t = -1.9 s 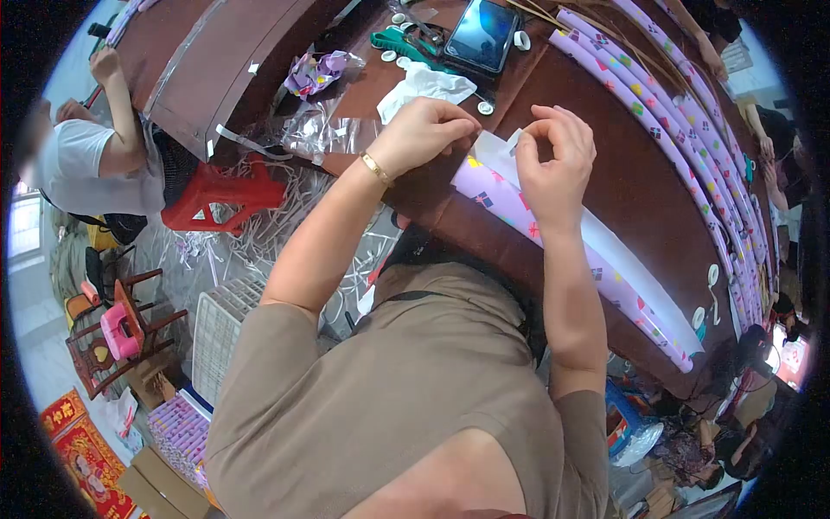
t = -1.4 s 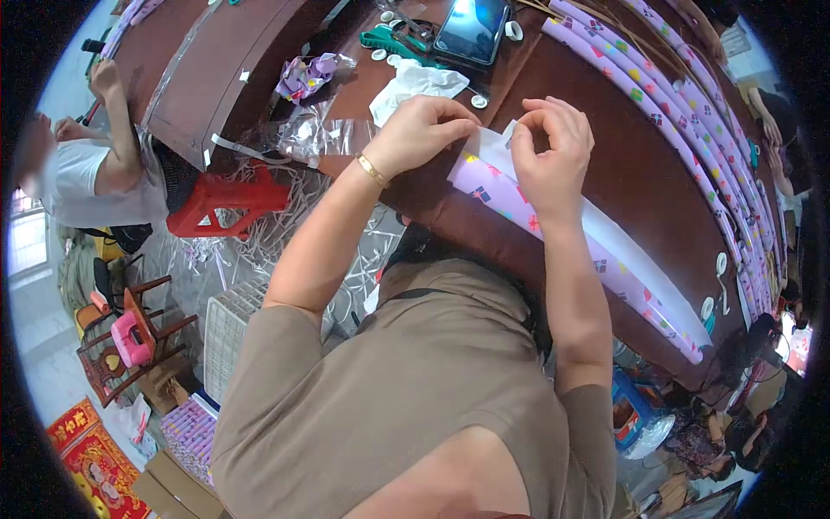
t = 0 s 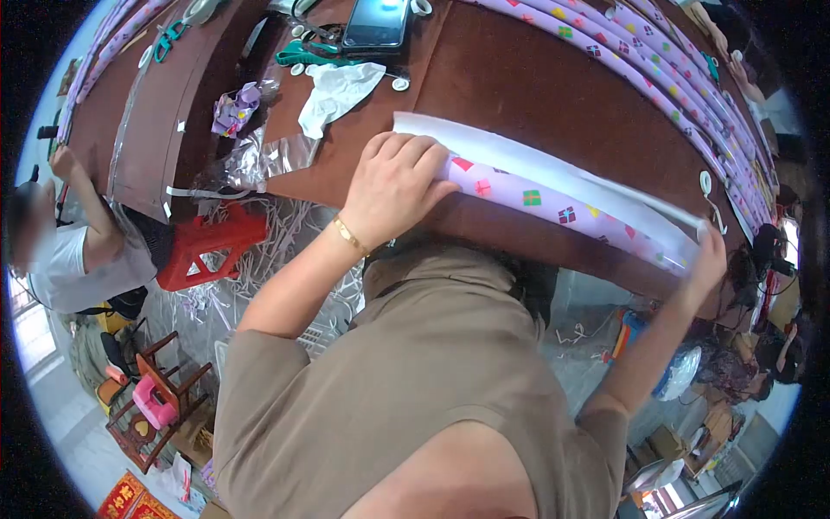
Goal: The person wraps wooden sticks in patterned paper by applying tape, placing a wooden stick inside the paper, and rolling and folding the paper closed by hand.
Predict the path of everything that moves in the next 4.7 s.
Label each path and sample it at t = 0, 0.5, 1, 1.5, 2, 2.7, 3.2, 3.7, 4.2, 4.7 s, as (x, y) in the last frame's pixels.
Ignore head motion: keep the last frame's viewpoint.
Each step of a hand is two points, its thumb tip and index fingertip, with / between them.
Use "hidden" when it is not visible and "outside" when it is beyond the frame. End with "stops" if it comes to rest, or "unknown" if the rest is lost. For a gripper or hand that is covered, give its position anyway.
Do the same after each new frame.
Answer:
white tape backing strip: (668, 211) (627, 250) (671, 241) stops
left hand: (450, 186)/(442, 154) (472, 143)/(470, 124) (481, 138)/(482, 132) (480, 148)/(480, 141) (537, 150)/(540, 128) (555, 174)/(548, 160) (481, 146)/(487, 137) (476, 146)/(483, 138) (477, 149)/(486, 138) (421, 144)/(426, 126)
right hand: (704, 230)/(705, 223) (684, 223)/(693, 211) (608, 188)/(611, 184) stops

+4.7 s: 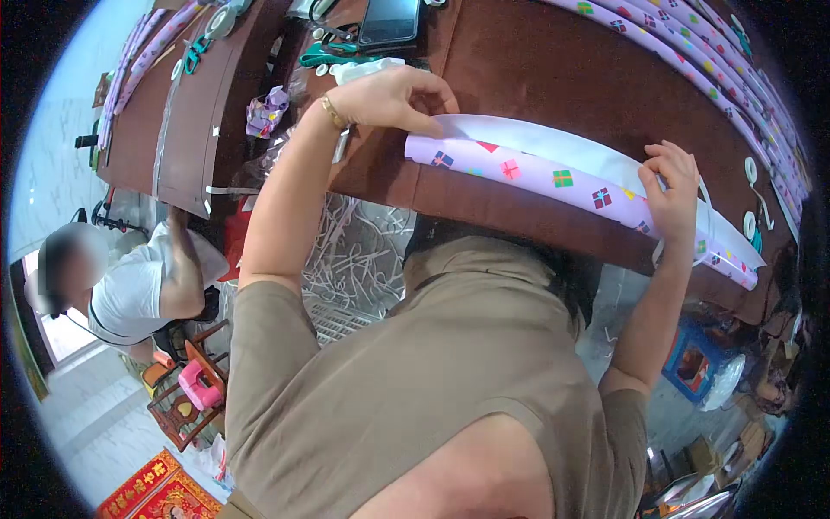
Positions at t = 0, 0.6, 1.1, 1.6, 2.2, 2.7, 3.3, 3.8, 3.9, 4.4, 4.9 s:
purple patterned wrapping paper roll: (584, 179) (590, 182) (613, 191) (624, 196) (592, 199) (612, 204) (628, 210) (614, 215) stops
white tape backing strip: (709, 223) (709, 223) (709, 223) (709, 223) (703, 236) (723, 262) (733, 294) hidden hidden hidden hidden
left hand: (441, 133)/(447, 115) (419, 74)/(416, 66) (547, 195)/(563, 165) (551, 201)/(571, 165) (540, 228)/(565, 178) (577, 229)/(599, 194) (605, 235)/(622, 198) (681, 209)/(687, 195) (685, 209)/(688, 197) (686, 215)/(685, 207) (674, 210)/(674, 202)
right hand: (647, 167)/(653, 171) (646, 170)/(652, 169) (654, 180)/(670, 137) (799, 246)/(794, 235) (635, 198)/(641, 212) (741, 274)/(742, 276) (775, 278)/(779, 269) (707, 218)/(708, 220) stops

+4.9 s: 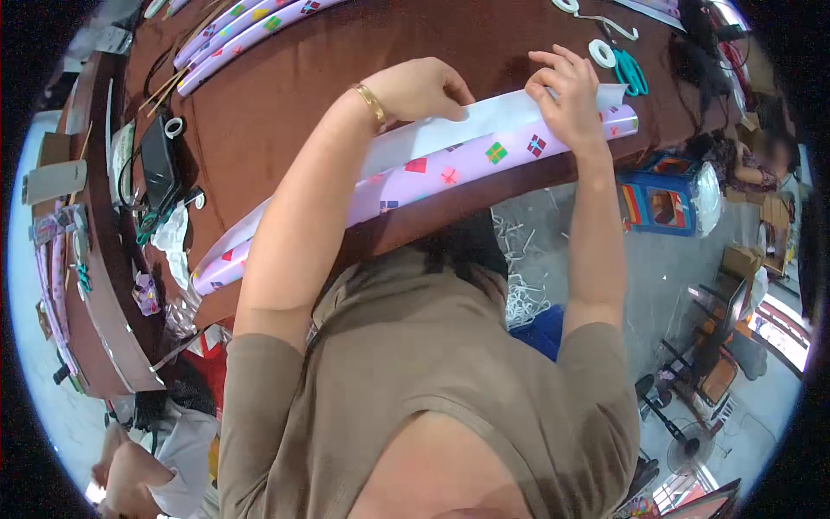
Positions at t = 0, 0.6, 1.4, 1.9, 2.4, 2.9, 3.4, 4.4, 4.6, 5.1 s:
purple patterned wrapping paper roll: (418, 169) (404, 174) (432, 158) (420, 165) (417, 167) (426, 163) (413, 167) (404, 174) (413, 168) (418, 162)
white tape backing strip: hidden hidden hidden (571, 142) (591, 165) hidden hidden hidden hidden hidden
left hand: (463, 121)/(466, 110) (400, 137)/(408, 130) (445, 192)/(449, 149) (430, 205)/(431, 164) (477, 197)/(478, 140) (473, 197)/(477, 141) (470, 197)/(476, 142) (360, 224)/(344, 182) (364, 218)/(351, 176) (360, 217)/(350, 175)
right hand: (531, 84)/(533, 86) (533, 83)/(537, 83) (534, 83)/(540, 67) (573, 95)/(586, 101) (608, 101)/(614, 105) (633, 95)/(635, 88) (599, 84)/(604, 87) (627, 82)/(626, 78) (627, 78)/(626, 71) (646, 80)/(649, 83)

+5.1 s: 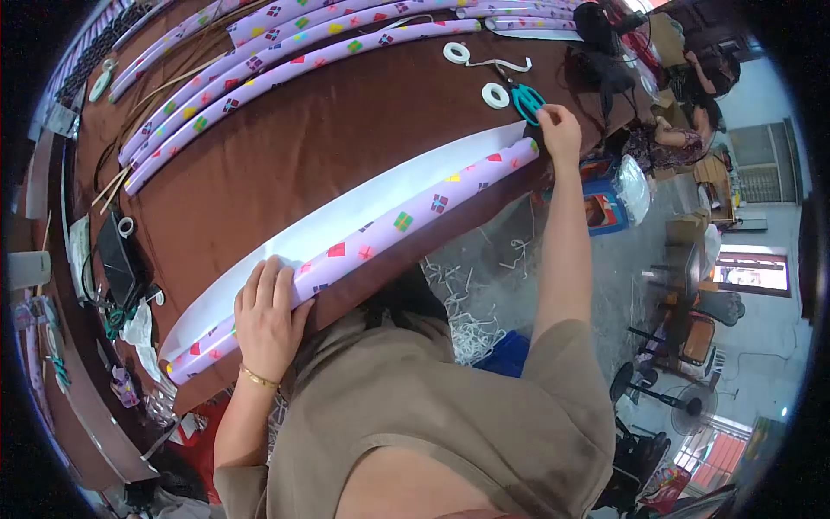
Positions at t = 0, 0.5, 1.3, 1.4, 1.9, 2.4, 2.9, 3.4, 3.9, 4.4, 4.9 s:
purple patterned wrapping paper roll: (344, 240) (342, 239) (325, 253) (324, 250) (321, 251) (330, 242) (348, 228) (331, 245) (331, 245) (331, 245) (301, 263)
thin flexible wooden stick: hidden (248, 39) (193, 49) (187, 55) (167, 63) outside (666, 252) (403, 368) (365, 388) (339, 394) (287, 370)
left hand: (302, 301)/(286, 267) (335, 281)/(313, 242) (252, 318)/(219, 301) (251, 315)/(219, 300) (248, 313)/(219, 300) (247, 317)/(222, 309) (247, 313)/(227, 299) (250, 316)/(248, 298) (248, 299)/(248, 292) (256, 309)/(244, 300) (216, 325)/(197, 320)
right hand: (543, 108)/(548, 109) (509, 54)/(517, 55) (174, 79)/(180, 72) (173, 82)/(179, 75) (153, 78)/(161, 70) outside (669, 227)/(670, 209) (317, 328)/(309, 325) (345, 328)/(336, 315) (236, 277)/(236, 277) (225, 275)/(229, 276)

